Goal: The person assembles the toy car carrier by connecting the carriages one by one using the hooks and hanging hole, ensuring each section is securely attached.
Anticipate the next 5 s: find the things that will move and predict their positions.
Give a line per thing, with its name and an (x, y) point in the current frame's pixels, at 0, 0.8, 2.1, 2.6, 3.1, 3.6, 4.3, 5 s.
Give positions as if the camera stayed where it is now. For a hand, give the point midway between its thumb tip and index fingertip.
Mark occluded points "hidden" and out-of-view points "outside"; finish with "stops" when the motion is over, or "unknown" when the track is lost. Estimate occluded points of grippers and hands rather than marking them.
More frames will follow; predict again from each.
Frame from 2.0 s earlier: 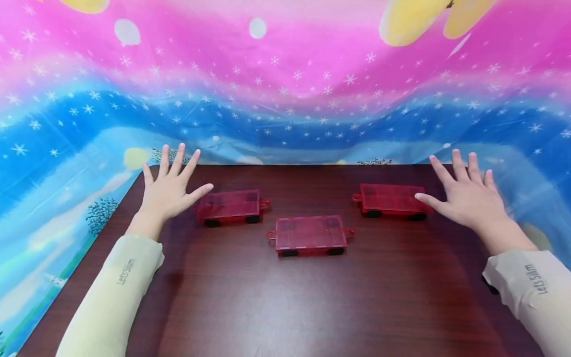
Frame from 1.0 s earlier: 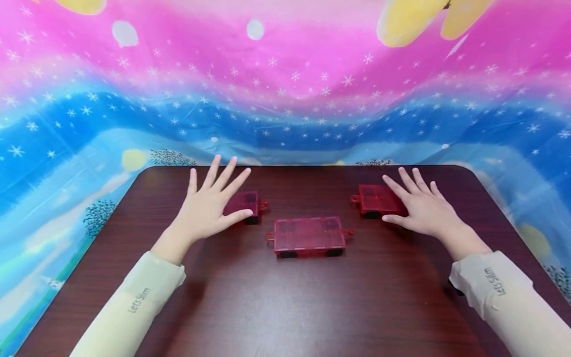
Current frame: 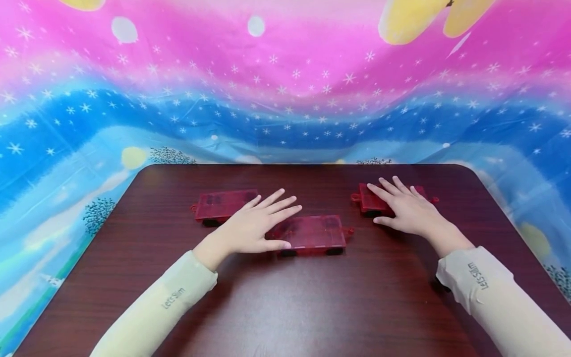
translucent red toy carriage: (393, 199) (394, 200) (404, 211) (403, 217) (398, 224) (395, 231) stops
right hand: (375, 203) (377, 203) (388, 214) (387, 220) (381, 227) (377, 234) (376, 238) (375, 239)

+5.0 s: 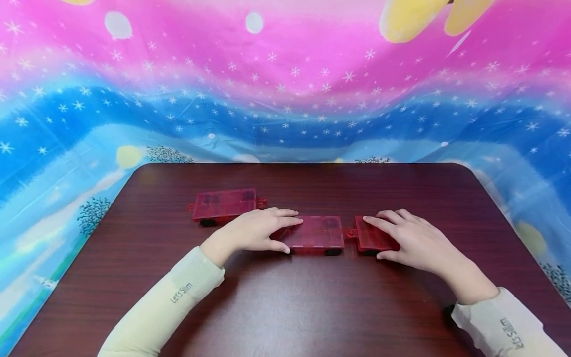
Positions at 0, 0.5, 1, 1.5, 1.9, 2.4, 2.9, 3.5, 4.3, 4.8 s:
translucent red toy carriage: (225, 205) (225, 205) (225, 205) (225, 205) (226, 205) (226, 205) (227, 204) (225, 207) (225, 217) (225, 225)
left hand: (299, 238) (294, 236) (268, 226) (244, 209) (241, 206) (240, 206) (242, 206) (240, 209) (239, 219) (240, 227)
right hand: (374, 239) (371, 238) (353, 232) (325, 231) (309, 237) (307, 239) (308, 241) (311, 240) stops

